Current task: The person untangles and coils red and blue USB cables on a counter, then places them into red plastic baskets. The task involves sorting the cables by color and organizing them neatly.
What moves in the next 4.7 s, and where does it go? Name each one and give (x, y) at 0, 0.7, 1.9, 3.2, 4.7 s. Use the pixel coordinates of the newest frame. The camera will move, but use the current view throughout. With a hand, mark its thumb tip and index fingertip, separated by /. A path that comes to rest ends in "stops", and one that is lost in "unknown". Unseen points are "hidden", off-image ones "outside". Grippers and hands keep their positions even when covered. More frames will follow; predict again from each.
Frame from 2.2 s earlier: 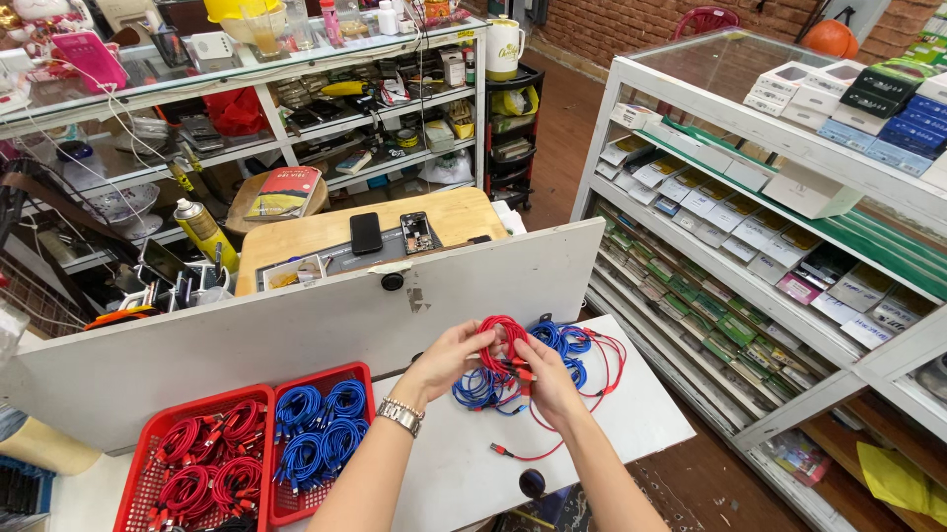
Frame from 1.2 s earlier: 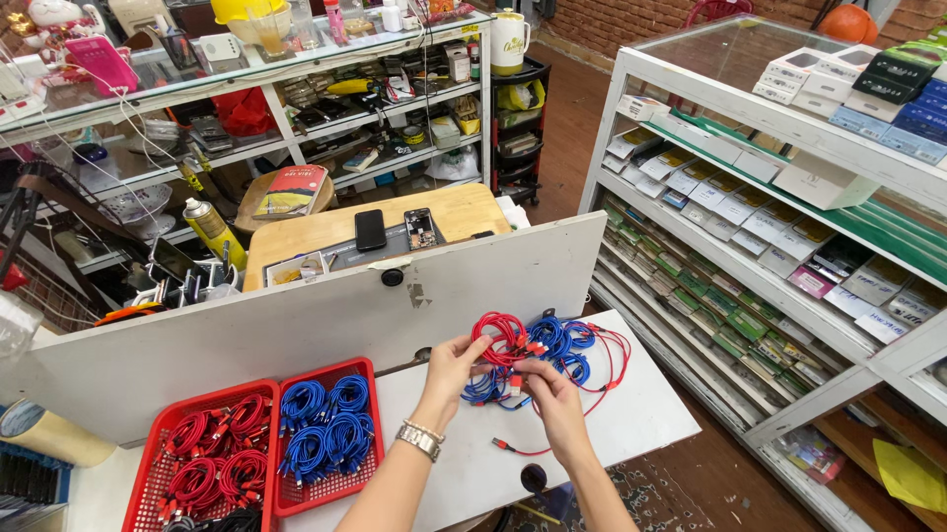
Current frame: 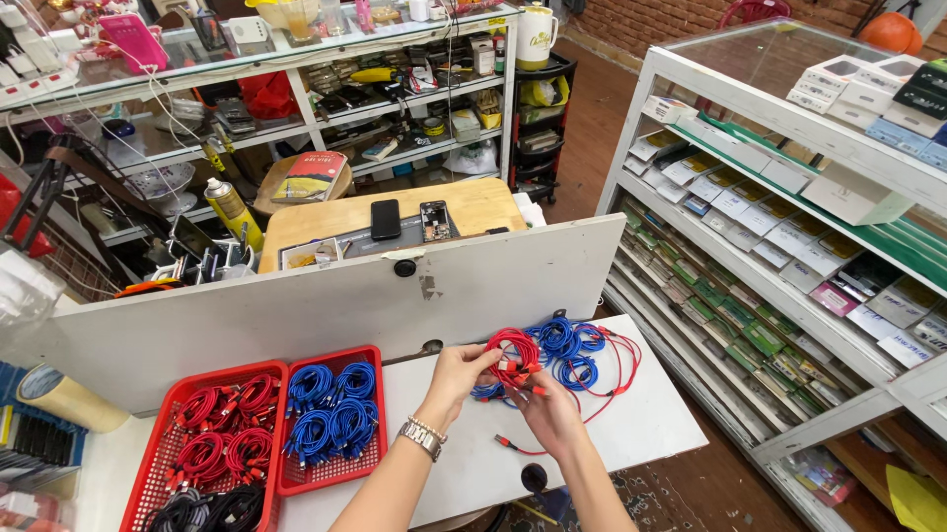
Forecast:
coiled red USB cable: (512, 358) (457, 371) (267, 446) (248, 450) (248, 450)
blue USB cable: (556, 338) (556, 338) (556, 338) (547, 324) (524, 320)
left hand: (498, 349)/(504, 354) (436, 370)/(436, 367) (247, 443)/(228, 439) (518, 345)/(516, 346) (502, 344)/(483, 298)
right hand: (535, 370)/(519, 368) (455, 365)/(452, 358) (268, 427)/(268, 409) (537, 343)/(543, 340) (532, 306)/(526, 316)

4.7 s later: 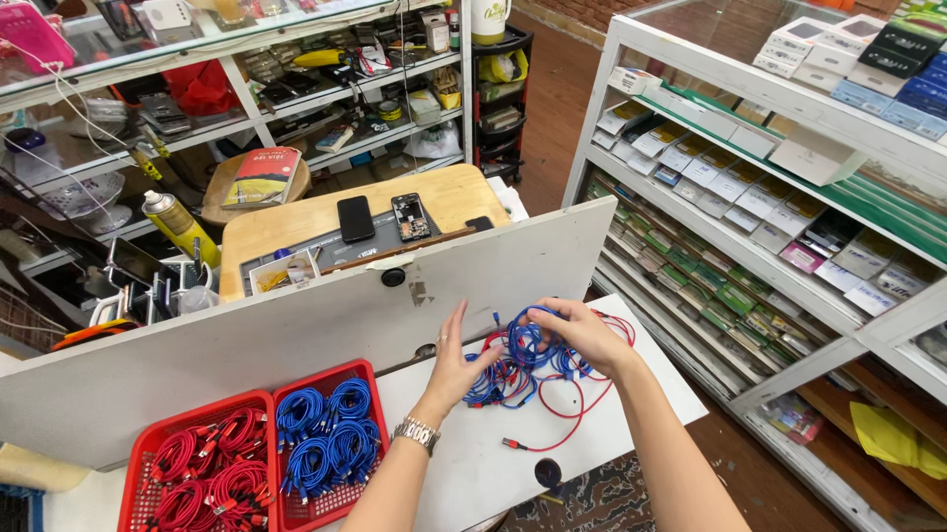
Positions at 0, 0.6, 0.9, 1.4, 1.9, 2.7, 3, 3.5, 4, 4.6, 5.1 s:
blue USB cable: (531, 334) (546, 353) (546, 327) (575, 332) (522, 335) (538, 357) (528, 349) (544, 347) (544, 367) (526, 332) (512, 367)
left hand: (504, 356)/(478, 308) (549, 368)/(548, 355) (479, 340)/(480, 331) (484, 376)/(467, 348) (502, 331)/(510, 329) (517, 341)/(522, 332) (493, 358)/(499, 360) (448, 330)/(454, 321) (523, 365)/(528, 374) (523, 317)/(544, 326) (498, 357)/(507, 369)
right hand: (533, 313)/(527, 324) (547, 331)/(539, 333) (612, 305)/(605, 303) (594, 310)/(578, 302) (611, 363)/(603, 331) (565, 377)/(563, 358) (562, 334)/(555, 344) (641, 365)/(634, 369) (572, 364)/(562, 364) (501, 371)/(491, 383) (577, 306)/(566, 315)

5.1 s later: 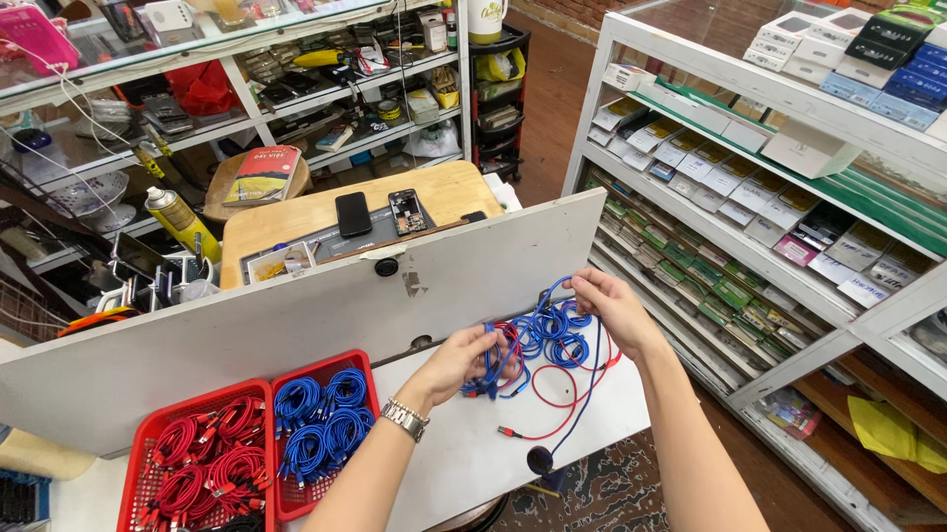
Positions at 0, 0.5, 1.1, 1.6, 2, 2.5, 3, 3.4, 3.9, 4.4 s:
blue USB cable: (503, 343) (474, 326) (423, 290) (429, 319) (400, 357) (376, 364) (346, 321) (382, 370) (371, 382) (389, 361)
left hand: (491, 336)/(500, 348) (459, 323)/(471, 334) (435, 292)/(446, 295) (410, 311)/(429, 319) (395, 336)/(406, 367) (378, 343)/(377, 367) (370, 310)/(375, 320) (361, 354)/(369, 372) (377, 364)/(387, 375) (384, 368)/(380, 354)
right hand: (568, 286)/(557, 294) (528, 313)/(514, 324) (429, 396)/(422, 415) (428, 350)/(420, 367) (450, 296)/(444, 308) (430, 345)/(430, 357) (385, 410)/(376, 417) (421, 342)/(414, 347) (388, 368)/(391, 362) (406, 334)/(409, 338)

